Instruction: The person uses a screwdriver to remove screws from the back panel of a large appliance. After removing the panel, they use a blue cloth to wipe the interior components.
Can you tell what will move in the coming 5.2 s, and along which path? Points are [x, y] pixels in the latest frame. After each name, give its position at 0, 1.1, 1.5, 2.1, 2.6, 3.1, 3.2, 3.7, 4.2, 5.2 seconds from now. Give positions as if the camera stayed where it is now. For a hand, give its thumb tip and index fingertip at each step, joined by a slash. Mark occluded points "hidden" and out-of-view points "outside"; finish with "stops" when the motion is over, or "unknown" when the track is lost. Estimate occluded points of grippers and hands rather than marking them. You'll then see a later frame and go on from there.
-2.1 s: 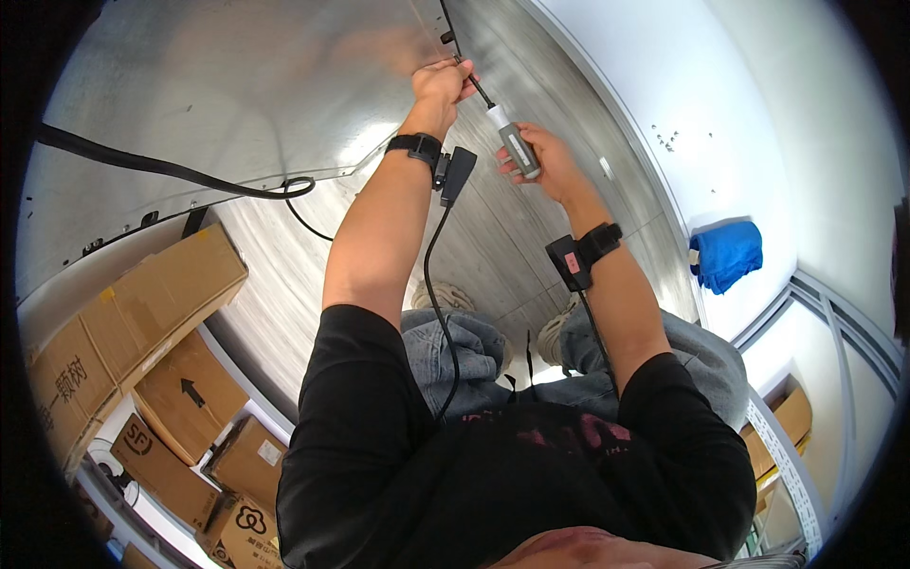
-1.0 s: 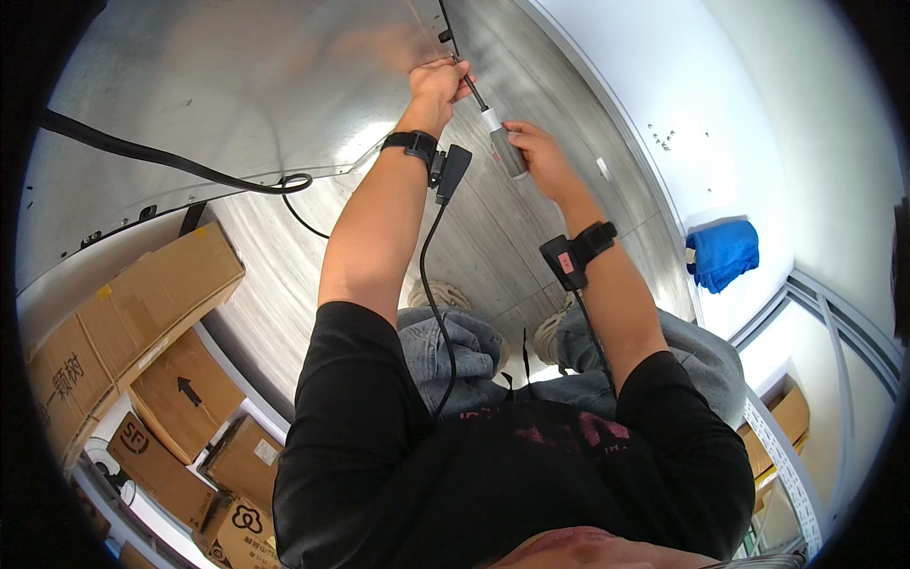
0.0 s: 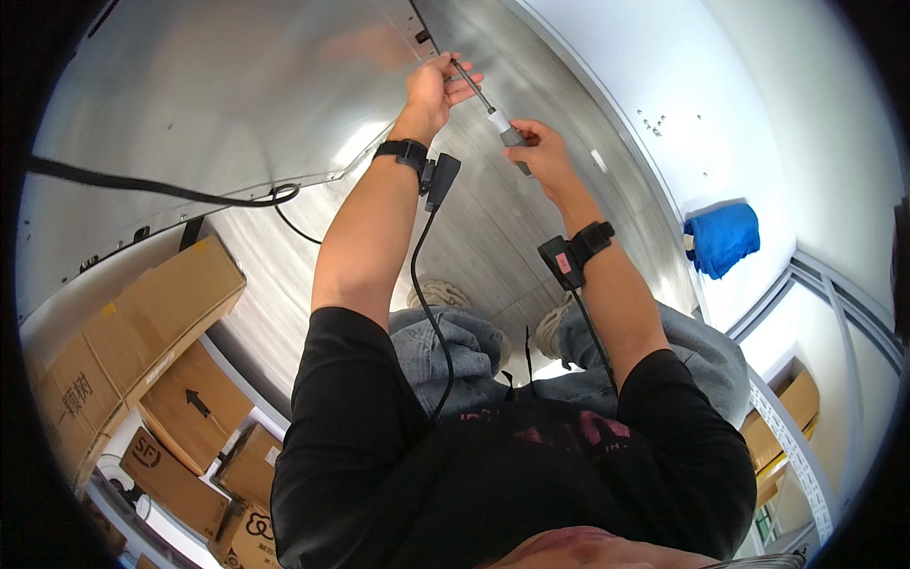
grey-handled screwdriver: [500, 124] [610, 186] [578, 160] [482, 136] [331, 190] [256, 264] [236, 279] [207, 301] [203, 310] [206, 303]
left hand: [448, 59]/[459, 57] [622, 106]/[626, 100] [558, 90]/[568, 94] [446, 71]/[456, 72] [191, 221]/[205, 199] [177, 216]/[189, 197] [166, 216]/[174, 195] [152, 213]/[160, 186] [152, 216]/[160, 188] [162, 222]/[169, 178]
right hand: [505, 151]/[508, 128] [604, 209]/[609, 192] [579, 182]/[582, 164] [490, 155]/[482, 148] [358, 216]/[340, 194] [280, 284]/[271, 283] [261, 302]/[255, 299] [229, 314]/[234, 321] [221, 315]/[225, 330] [224, 350]/[231, 300]

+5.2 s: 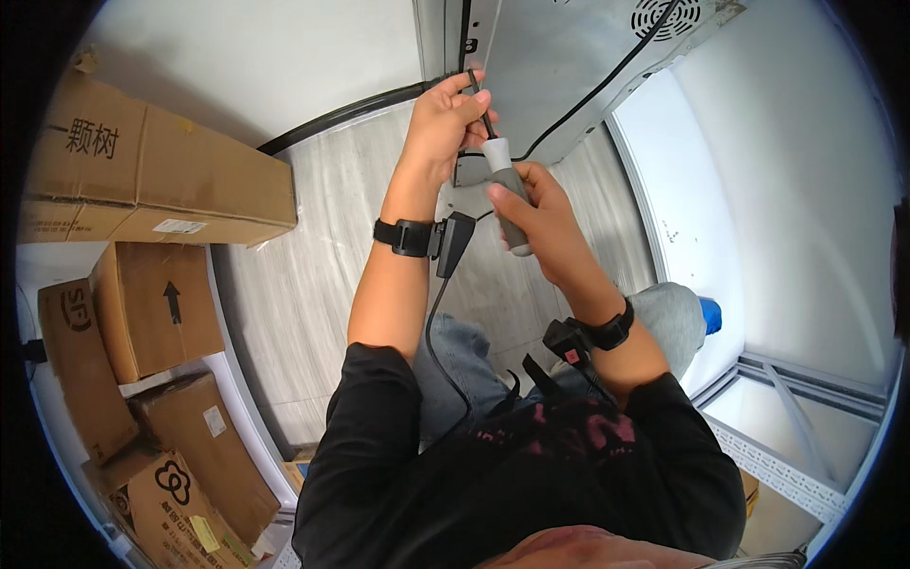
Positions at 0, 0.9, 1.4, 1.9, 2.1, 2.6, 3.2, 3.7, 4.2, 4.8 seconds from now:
grey-handled screwdriver: [498, 156] [513, 165] [508, 167] [504, 161] [505, 164] [507, 161] [505, 164] [509, 171] [535, 187] [689, 217]
left hand: [488, 92]/[485, 77] [499, 100]/[496, 83] [492, 100]/[489, 84] [484, 92]/[481, 83] [489, 92]/[485, 83] [488, 89]/[482, 83] [472, 88]/[483, 82] [457, 76]/[483, 86] [476, 85]/[490, 87] [629, 166]/[632, 169]
right hand: [498, 190]/[497, 173] [512, 220]/[528, 175] [531, 203]/[514, 182] [528, 211]/[516, 181] [511, 217]/[521, 178] [514, 211]/[523, 182] [502, 222]/[515, 184] [505, 230]/[526, 186] [536, 244]/[549, 197] [714, 248]/[708, 228]

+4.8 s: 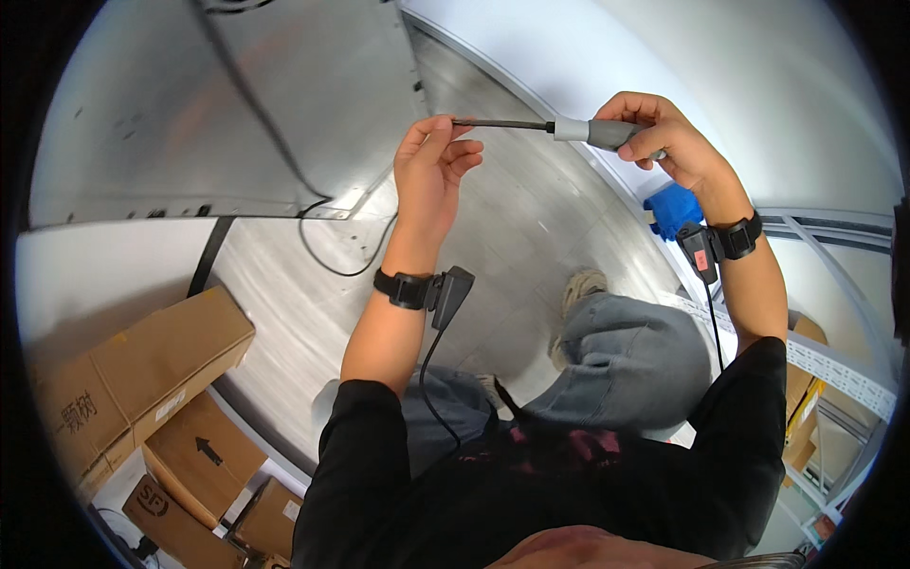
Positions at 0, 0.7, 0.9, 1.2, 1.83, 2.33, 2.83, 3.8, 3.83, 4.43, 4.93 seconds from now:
grey-handled screwdriver: [566, 129] [655, 145] [654, 145] [657, 137] [412, 135] [331, 252] [301, 257] [298, 259] [297, 260] [299, 261] [303, 256]
left hand: [441, 119]/[452, 118] [603, 149]/[602, 146] [603, 157]/[603, 152] [603, 161]/[603, 150] [395, 184]/[409, 180] [262, 216]/[286, 194] [251, 208]/[260, 189] [265, 204]/[264, 193] stops
right hand: [626, 153]/[604, 127] [677, 166]/[669, 155] [676, 167]/[668, 156] [680, 161]/[670, 148] [483, 145]/[457, 140] [365, 268]/[359, 265] [332, 274]/[329, 270] [316, 301]/[323, 260] [317, 301]/[321, 262] [313, 306]/[313, 259] [315, 296]/[312, 241]

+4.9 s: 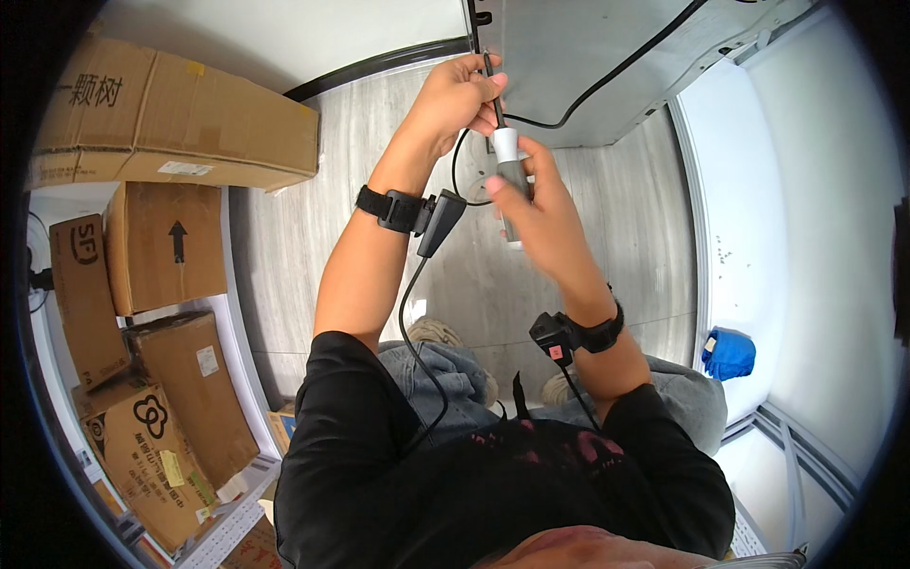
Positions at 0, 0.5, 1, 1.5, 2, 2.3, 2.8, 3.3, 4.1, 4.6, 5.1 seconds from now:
grey-handled screwdriver: [506, 147] [504, 148] [509, 147] [506, 150] [562, 157] [711, 182] [744, 300] [740, 316] [723, 206] [527, 183] [507, 173]
left hand: [504, 76]/[503, 67] [505, 80]/[502, 66] [501, 78]/[501, 65] [494, 79]/[500, 64] [503, 44]/[523, 56] [615, 61]/[628, 70] [725, 227]/[725, 231] [708, 269]/[709, 264] [646, 191]/[644, 192] [499, 119]/[518, 113] [489, 113]/[501, 111]
right hand: [492, 189]/[516, 143] [500, 174]/[499, 149] [496, 171]/[492, 164] [501, 180]/[506, 163] [565, 191]/[569, 170] [727, 222]/[715, 192] [745, 319]/[744, 304] [739, 331]/[738, 320] [729, 236]/[723, 210] [526, 201]/[531, 192] [513, 200]/[510, 182]

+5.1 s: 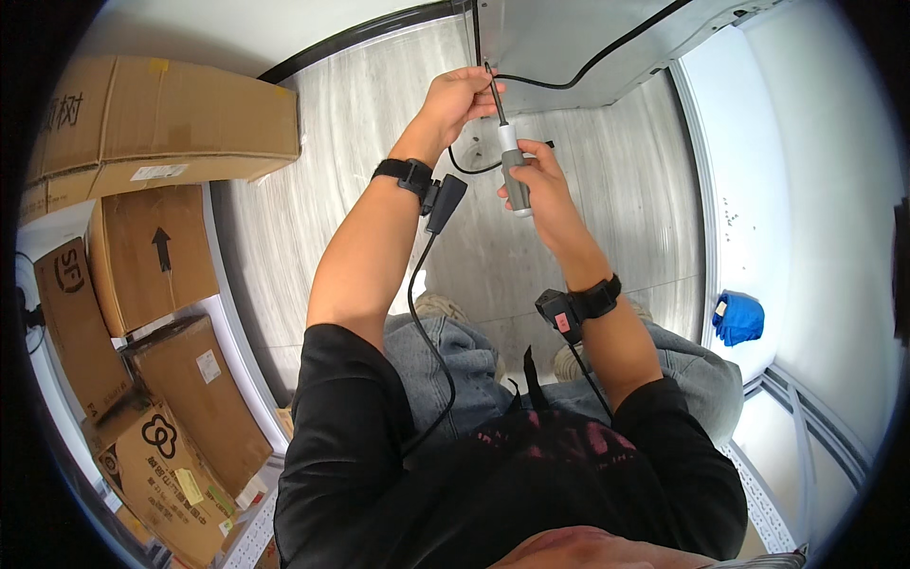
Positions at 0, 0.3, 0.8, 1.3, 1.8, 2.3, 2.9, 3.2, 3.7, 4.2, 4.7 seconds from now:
left hand: [482, 75]/[496, 73] [482, 74]/[493, 69] [483, 73]/[491, 69] [483, 72]/[491, 68] [496, 73]/[493, 70] [503, 77]/[496, 72] [503, 79]/[493, 75] [510, 85]/[496, 82] [504, 84]/[493, 79] stops
right hand: [517, 167]/[512, 148] [516, 170]/[512, 148] [518, 167]/[512, 148] [520, 165]/[513, 146] [500, 177]/[520, 139] [496, 185]/[517, 143] [493, 186]/[511, 153] [495, 184]/[523, 138] [491, 182]/[511, 146] [491, 185]/[507, 152] [488, 184]/[500, 161]

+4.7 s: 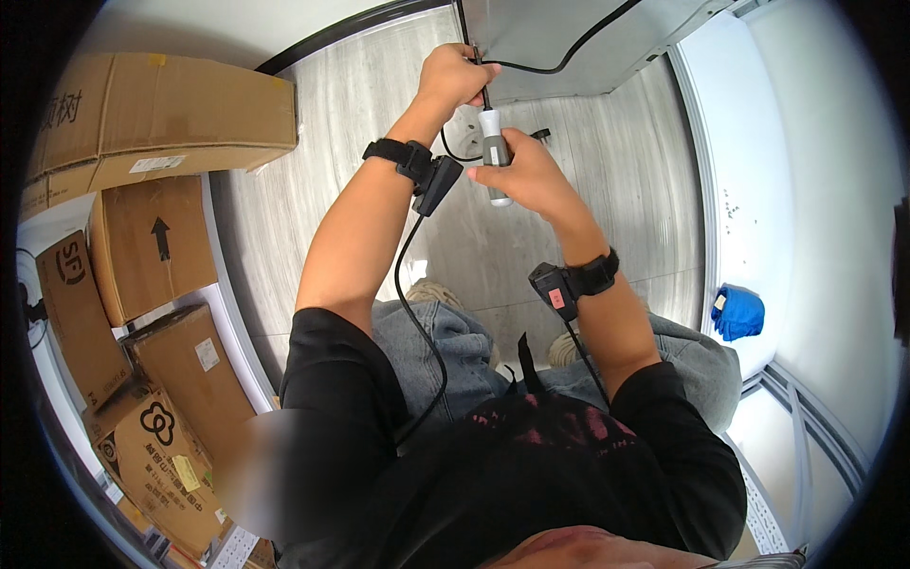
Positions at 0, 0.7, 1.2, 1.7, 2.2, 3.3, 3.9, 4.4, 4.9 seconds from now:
grey-handled screwdriver: [491, 125] [489, 127] [490, 127] [499, 131] [545, 166] [720, 251] [676, 192] [506, 157] [500, 145]
left hand: [492, 70]/[474, 56] [487, 62]/[480, 57] [484, 61]/[480, 57] [483, 62]/[486, 57] [512, 87]/[519, 90] [715, 214]/[716, 209] [641, 165]/[643, 163] [491, 101]/[505, 102] [482, 90]/[486, 88]
right hand: [481, 169]/[493, 147] [480, 171]/[487, 154] [491, 166]/[499, 148] [490, 180]/[500, 160] [547, 215]/[554, 193] [702, 261]/[707, 261] [655, 213]/[662, 206] [500, 190]/[511, 182] [503, 171]/[505, 169]

